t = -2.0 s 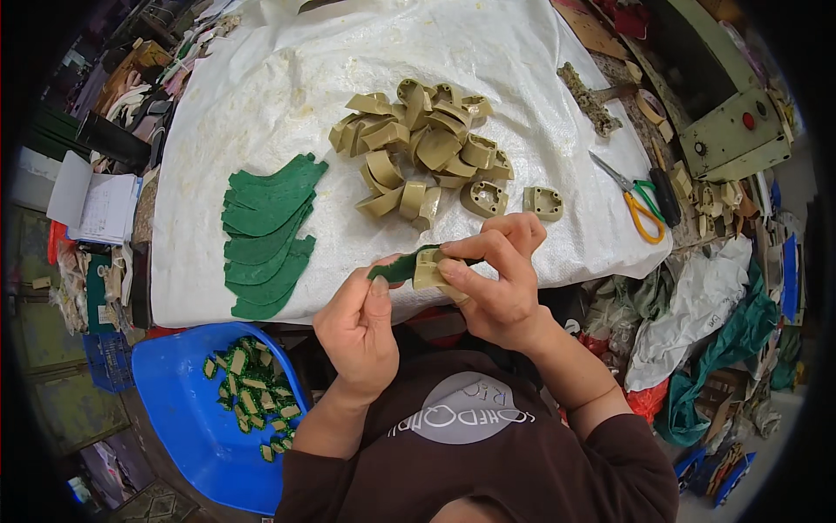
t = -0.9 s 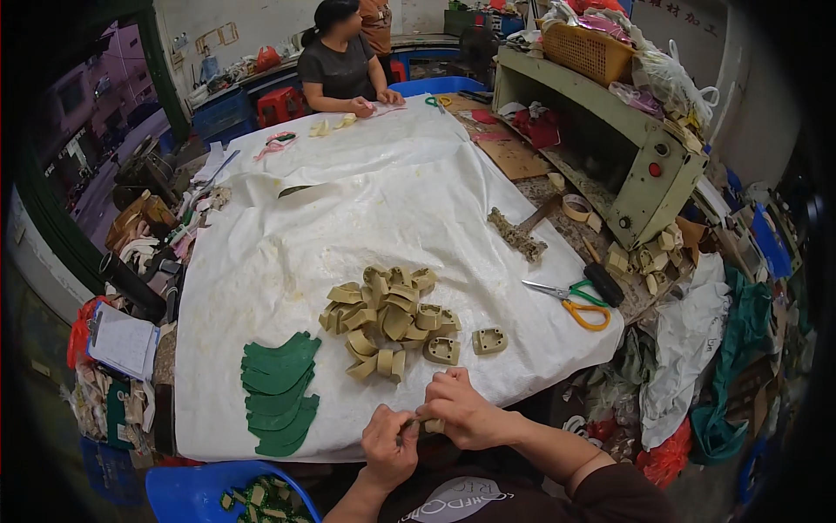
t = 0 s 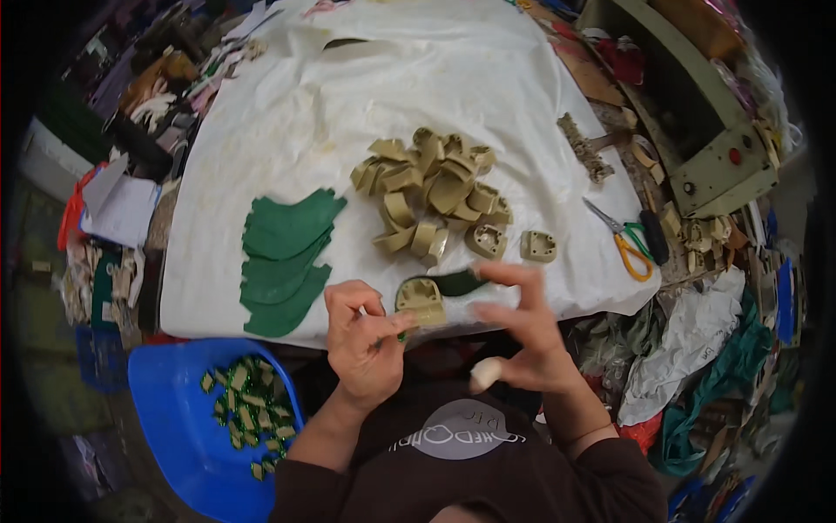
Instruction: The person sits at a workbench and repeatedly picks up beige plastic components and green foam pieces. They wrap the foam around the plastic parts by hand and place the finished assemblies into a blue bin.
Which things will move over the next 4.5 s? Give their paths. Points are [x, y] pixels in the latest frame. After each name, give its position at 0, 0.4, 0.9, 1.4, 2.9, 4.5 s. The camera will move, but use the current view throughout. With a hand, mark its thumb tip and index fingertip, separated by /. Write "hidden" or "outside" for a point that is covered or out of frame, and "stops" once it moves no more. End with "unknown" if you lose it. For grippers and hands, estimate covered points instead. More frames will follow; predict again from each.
beige plastic heel block: [419, 301] [455, 334] [464, 328] [456, 328] [443, 329] [437, 310]
green glitter foam strip: [438, 280] [464, 309] [463, 314] [455, 317] [432, 310] [437, 303]
left hand: [408, 329]/[417, 327] [439, 345]/[442, 343] [455, 344]/[452, 350] [441, 346]/[448, 344] [427, 329]/[426, 270] [467, 358]/[410, 279]
right hand: [466, 363]/[476, 305] [494, 313]/[480, 299] [491, 337]/[466, 310] [459, 334]/[445, 290] [450, 355]/[448, 295] [436, 326]/[435, 286]

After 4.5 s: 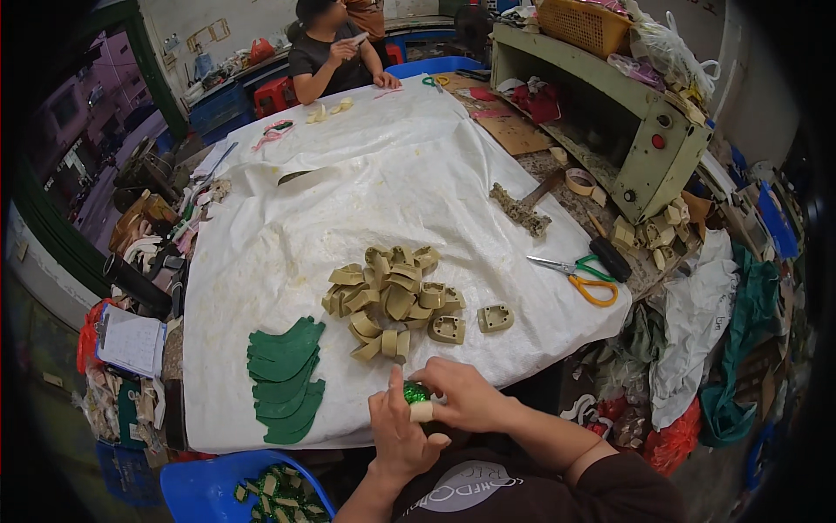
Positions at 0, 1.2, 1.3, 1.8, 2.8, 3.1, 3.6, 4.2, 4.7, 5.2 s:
beige plastic heel block: [415, 396] [427, 405] [427, 405] [392, 412] hidden hidden hidden hidden hidden hidden
green glitter foam strip: [414, 391] [419, 386] [419, 385] [391, 396] hidden hidden hidden hidden hidden hidden
beige plastic heel block: [495, 318] [495, 318] [495, 318] [495, 318] [495, 318] [495, 318] [504, 329] [505, 326] [408, 410] [408, 411]
green glitter foam strip: [285, 348] [285, 348] [285, 348] [285, 348] [284, 362] [346, 417] [378, 391] [383, 381] [373, 398] [383, 405]
left hand: [448, 429]/[387, 377] [447, 407]/[414, 397] [447, 405]/[413, 395] [413, 413]/[375, 411] [317, 410]/[301, 390] [343, 416]/[342, 388] [363, 395]/[375, 371] [361, 385]/[378, 365] [362, 406]/[387, 382] [376, 413]/[392, 385]
right hand: [419, 409]/[411, 377] [431, 380]/[414, 381] [430, 379]/[414, 379] [398, 419]/[380, 388] [318, 359]/[305, 356] [389, 391]/[366, 397] [517, 336]/[497, 312] [509, 336]/[503, 310] [421, 401]/[407, 395] [418, 408]/[403, 398]

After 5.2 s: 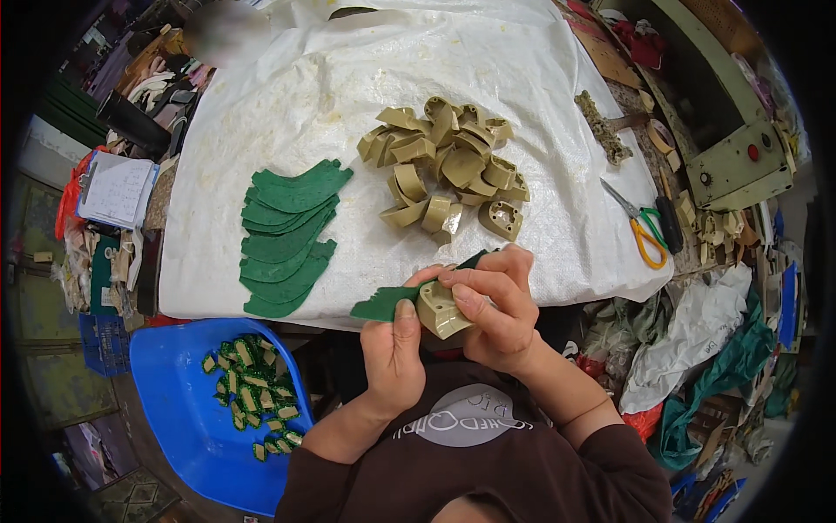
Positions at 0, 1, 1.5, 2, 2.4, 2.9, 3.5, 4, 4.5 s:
beige plastic heel block: [444, 309] [450, 299] [443, 323] [418, 300] [453, 315] [454, 305] [449, 305] [454, 298] [463, 305]
green glitter foam strip: [415, 294] [437, 298] [435, 316] [435, 269] [460, 296] [456, 293] [466, 305] [471, 290] [463, 286]
left hand: [402, 302]/[428, 268] [425, 310]/[423, 296] [446, 324]/[433, 324] [405, 319]/[408, 320] [442, 330]/[439, 332] [442, 325]/[444, 324] [442, 317]/[433, 313] [455, 308]/[442, 298] [459, 332]/[463, 326]
right hand: [453, 307]/[451, 291] [464, 311]/[452, 292] [460, 333]/[445, 323] [467, 314]/[468, 282] [496, 296]/[471, 288] [479, 310]/[454, 290] [458, 289]/[443, 256] [461, 307]/[464, 289] [475, 318]/[461, 260]

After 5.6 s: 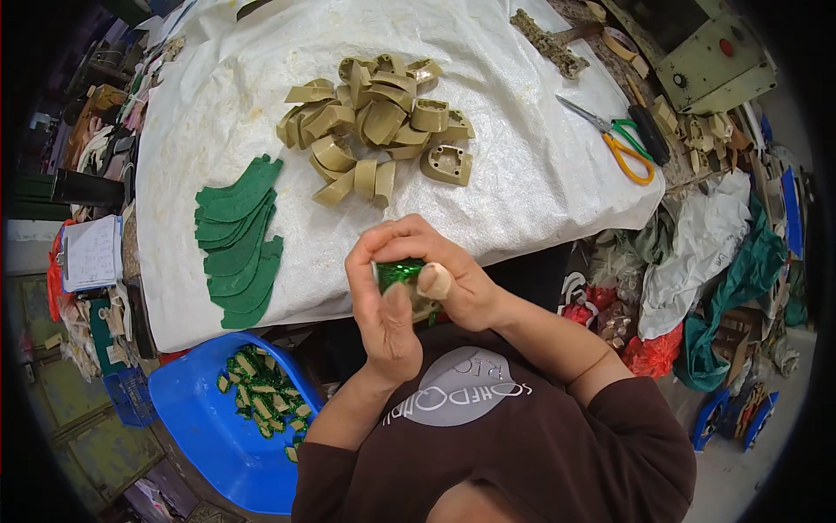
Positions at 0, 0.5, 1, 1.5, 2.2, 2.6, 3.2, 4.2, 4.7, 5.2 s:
beige plastic heel block: [415, 294] [390, 273] [403, 268] [412, 285] [411, 274] [401, 269] [260, 339] hidden hidden hidden
green glitter foam strip: [400, 272] [368, 248] [397, 242] [415, 309] [419, 238] [402, 232] [258, 320] hidden hidden hidden
beige plastic heel block: [447, 163] [447, 163] [447, 163] [447, 163] [447, 163] [447, 163] [447, 163] [447, 163] [454, 162] [470, 205]
green glitter foam strip: [239, 195] [239, 195] [239, 195] [239, 195] [239, 195] [239, 195] [239, 195] [234, 172] [350, 246] [360, 242]
left hand: [376, 283]/[368, 221] [346, 282]/[343, 215] [426, 294]/[387, 240] [420, 303]/[401, 257] [430, 280]/[386, 270] [428, 269]/[378, 269] [282, 338]/[244, 338] [252, 244]/[230, 216] [329, 255]/[346, 222] [331, 251]/[359, 220]
right hand: [410, 280]/[376, 257] [410, 267]/[378, 222] [421, 270]/[405, 230] [424, 257]/[420, 256] [443, 232]/[397, 233] [418, 249]/[393, 223] [335, 273]/[301, 246] [290, 177]/[265, 174] [478, 187]/[468, 152] [492, 212]/[474, 190]

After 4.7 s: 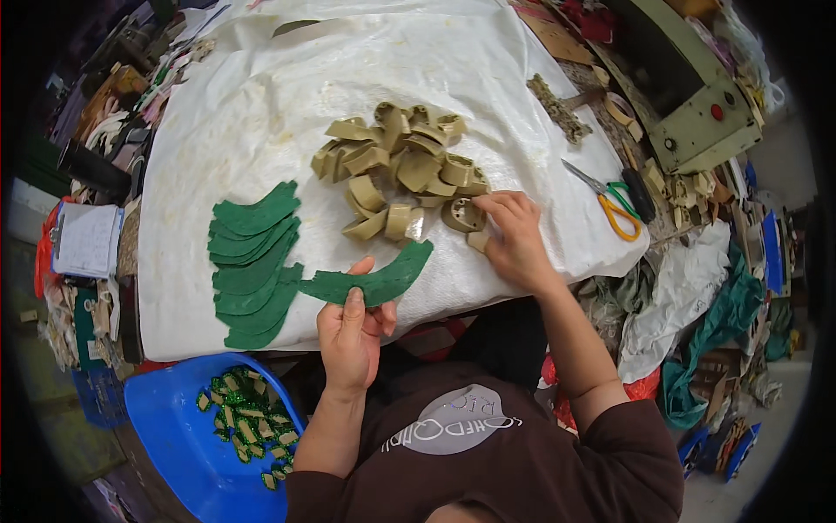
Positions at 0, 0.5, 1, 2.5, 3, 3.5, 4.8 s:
beige plastic heel block: [465, 213] [478, 254] [420, 316] [416, 305] [422, 338] [391, 314] [425, 316]
green glitter foam strip: [371, 282] [382, 279] [376, 297] [400, 306] [401, 337] [406, 276] [443, 312]
left hand: [351, 289]/[367, 259] [355, 285]/[380, 259] [357, 307]/[387, 276] [398, 321]/[394, 301] [427, 335]/[408, 330] [401, 330]/[381, 333] [425, 327]/[416, 326]
right hand: [485, 238]/[481, 205] [498, 261]/[485, 240] [434, 307]/[425, 293] [437, 309]/[421, 297] [433, 340]/[417, 328] [455, 297]/[438, 278] [429, 297]/[410, 272]

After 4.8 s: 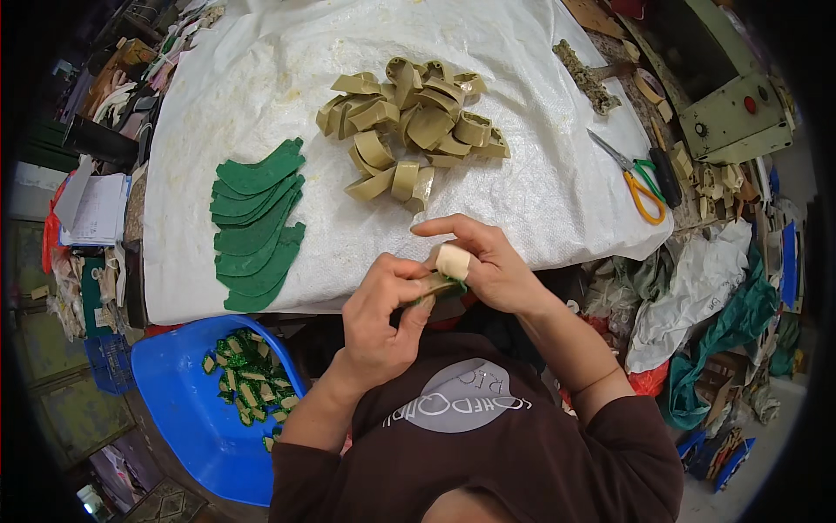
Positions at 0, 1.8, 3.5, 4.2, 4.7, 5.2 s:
beige plastic heel block: [432, 285] [448, 305] [442, 292] [436, 294] [433, 269] [433, 267]
green glitter foam strip: [452, 281] [429, 279] [445, 266] [446, 263] [443, 237] [436, 238]
left hand: [431, 297]/[420, 294] [402, 308]/[413, 216] [429, 307]/[433, 246] [449, 300]/[428, 262] [451, 271]/[418, 250] [443, 268]/[409, 251]
right hand: [437, 265]/[420, 236] [445, 253]/[415, 264] [451, 246]/[444, 253] [460, 262]/[439, 263] [474, 235]/[430, 233] [438, 268]/[421, 229]

